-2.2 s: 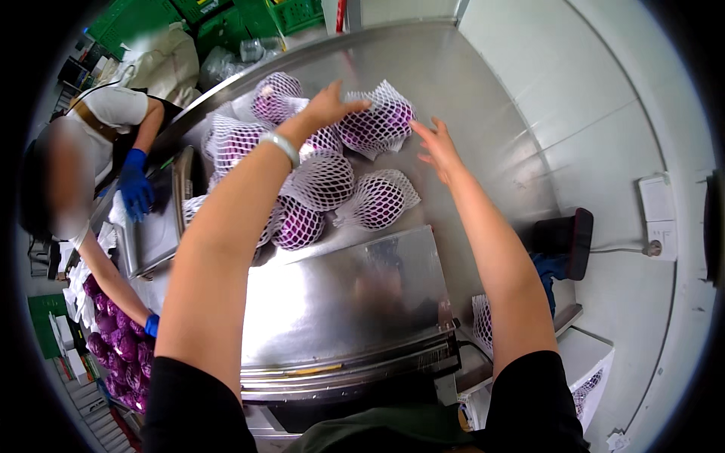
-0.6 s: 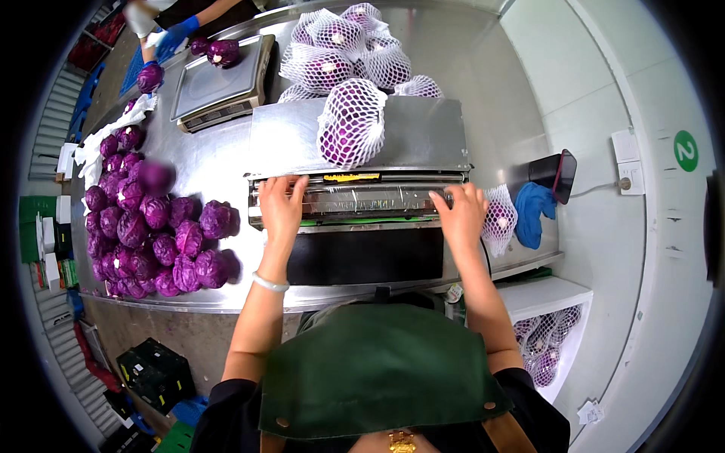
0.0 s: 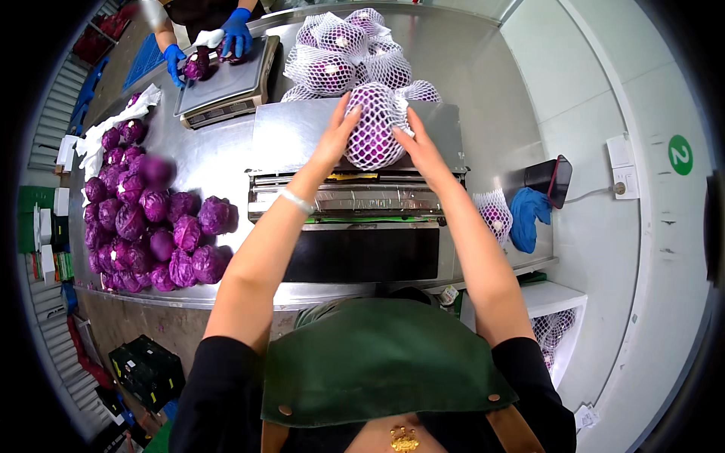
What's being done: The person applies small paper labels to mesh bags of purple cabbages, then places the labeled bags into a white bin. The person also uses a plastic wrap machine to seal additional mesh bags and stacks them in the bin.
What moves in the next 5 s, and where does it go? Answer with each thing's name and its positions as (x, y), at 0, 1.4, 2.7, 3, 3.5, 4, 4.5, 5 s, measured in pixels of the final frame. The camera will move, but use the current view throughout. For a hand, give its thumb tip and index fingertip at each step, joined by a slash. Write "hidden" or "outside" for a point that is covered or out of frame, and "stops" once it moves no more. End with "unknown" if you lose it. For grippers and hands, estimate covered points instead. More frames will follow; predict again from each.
purple cabbages in white mesh sleeve: (375, 125) (369, 123) (389, 259) (379, 265) (404, 324) (402, 348) (532, 346) (534, 361)
left hand: (359, 109)/(351, 96) (344, 90)/(344, 97) (335, 259)/(346, 276) (336, 243)/(331, 253) (396, 281)/(392, 278) (463, 300)/(455, 308) (538, 348)/(539, 338) (533, 349)/(549, 350)
right hand: (394, 130)/(409, 109) (396, 95)/(399, 94) (432, 256)/(428, 277) (431, 248)/(437, 260) (400, 297)/(395, 290) (478, 335)/(473, 328) (529, 398)/(555, 365) (525, 374)/(549, 367)

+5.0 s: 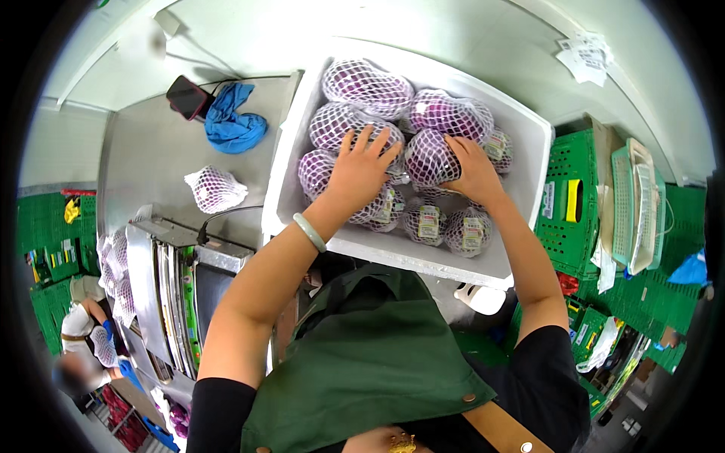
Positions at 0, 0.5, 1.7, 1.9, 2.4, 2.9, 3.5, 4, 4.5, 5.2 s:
purple cabbages in white mesh sleeve: (433, 159) (449, 174) hidden hidden hidden hidden hidden hidden hidden (448, 175)
purple cabbages in white mesh sleeve: hidden hidden (139, 332) (136, 336) (136, 336) (153, 309) (146, 325) (205, 354) (232, 332) (240, 371)
left hand: (385, 176)/(400, 144) (249, 300)/(222, 268) (137, 332)/(133, 328) (166, 369)/(168, 370) (166, 391)/(174, 396) (139, 325)/(139, 322) (146, 363)/(134, 332) (191, 393)/(203, 377) (207, 361)/(216, 363) (178, 368)/(184, 366)
right hand: (444, 186)/(451, 137) (426, 202)/(439, 158) (150, 318)/(147, 300) (157, 301)/(152, 286) (140, 324)/(147, 322) (133, 295)/(133, 289) (140, 344)/(129, 311) (186, 370)/(195, 363) (205, 299)/(220, 303) (207, 359)/(206, 355)

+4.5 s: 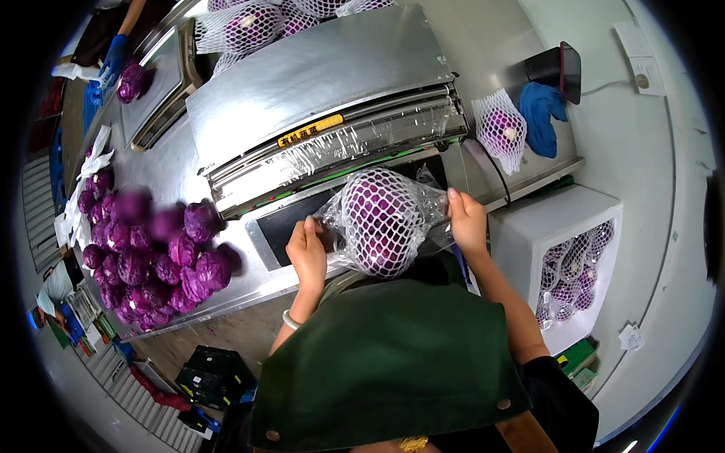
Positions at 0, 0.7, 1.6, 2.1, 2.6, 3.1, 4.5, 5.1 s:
purple cabbages in white mesh sleeve: (381, 222) (425, 309) (554, 334) (593, 323) (546, 303) hidden hidden hidden
round purple cabbage in white mesh: hidden hidden hidden hidden hidden (323, 95) (316, 123) (378, 226)
left hand: (308, 218)/(316, 233) (355, 236)/(359, 237) (570, 314)/(561, 320) (592, 301)/(603, 291) (553, 304)/(574, 297) (251, 223)/(245, 222) (295, 143)/(290, 108) (313, 239)/(328, 254)
right hand: (449, 190)/(451, 209) (437, 275)/(425, 263) (548, 373)/(575, 320) (586, 345)/(600, 323) (538, 324)/(562, 307) (490, 225)/(495, 201) (351, 113)/(365, 105) (420, 207)/(423, 229)

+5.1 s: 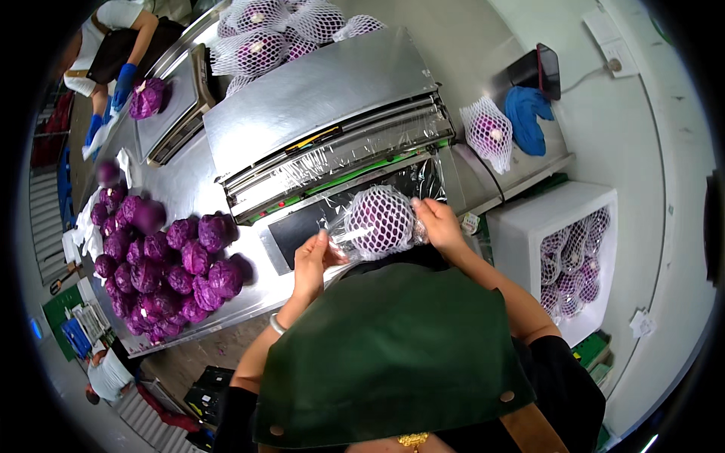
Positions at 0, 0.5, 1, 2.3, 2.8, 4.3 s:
round purple cabbage in white mesh: (379, 221) (378, 222) (440, 320) (588, 306) hidden hidden
left hand: (321, 234)/(335, 248) (364, 215)/(357, 216) (497, 293)/(510, 298) (594, 309)/(612, 301) (268, 159)/(270, 148) (267, 118)/(252, 102)
right hand: (416, 202)/(420, 223) (397, 193)/(394, 196) (457, 314)/(452, 300) (584, 323)/(607, 311) (456, 214)/(454, 188) (365, 115)/(369, 73)

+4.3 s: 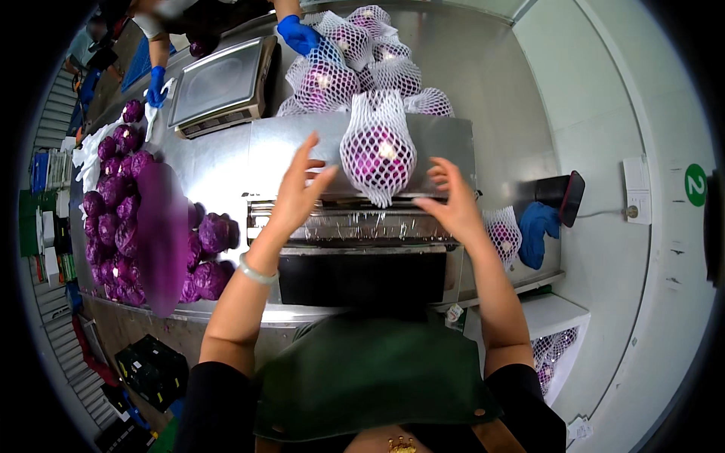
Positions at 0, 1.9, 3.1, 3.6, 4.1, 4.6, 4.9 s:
round purple cabbage in white mesh: (378, 151) (389, 293) (388, 381) (526, 418) (536, 423) (523, 414) (525, 431)
left hand: (330, 165)/(319, 138) (353, 297)/(365, 299) (424, 352)/(421, 346) (518, 368)/(522, 358) (525, 400)/(536, 401) (524, 409)/(542, 407) (488, 329)/(491, 314)
right hand: (417, 200)/(436, 162) (411, 302)/(413, 304) (371, 343)/(370, 329) (499, 427)/(533, 393) (516, 419)/(536, 417) (506, 417)/(531, 413) (514, 356)/(535, 346)

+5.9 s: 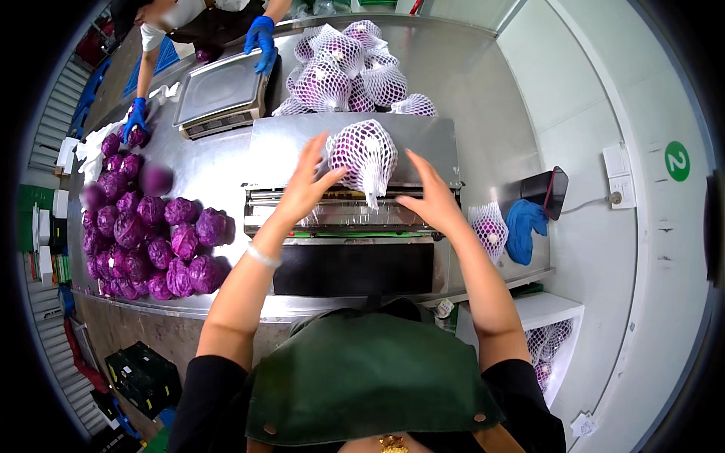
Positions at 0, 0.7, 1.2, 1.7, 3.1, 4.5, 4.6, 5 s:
purple cabbages in white mesh sleeve: (494, 387) (494, 387) (494, 387) (494, 387) (494, 387) (508, 388) (505, 387) (520, 393)
round purple cabbage in white mesh: (362, 159) (362, 159) (372, 144) (366, 242) (428, 379) (514, 424) (507, 422) (517, 420)
left hand: (341, 167)/(325, 135) (260, 175)/(261, 191) (358, 148)/(353, 119) (340, 211)/(357, 239) (444, 345)/(457, 342) (494, 401)/(510, 401) (491, 401)/(507, 400) (487, 371)/(499, 366)
right hand: (401, 194)/(412, 152) (499, 205)/(495, 213) (405, 141)/(400, 140) (395, 270)/(401, 256) (396, 346)/(392, 331) (496, 420)/(515, 410) (498, 413)/(514, 405) (492, 385)/(509, 377)

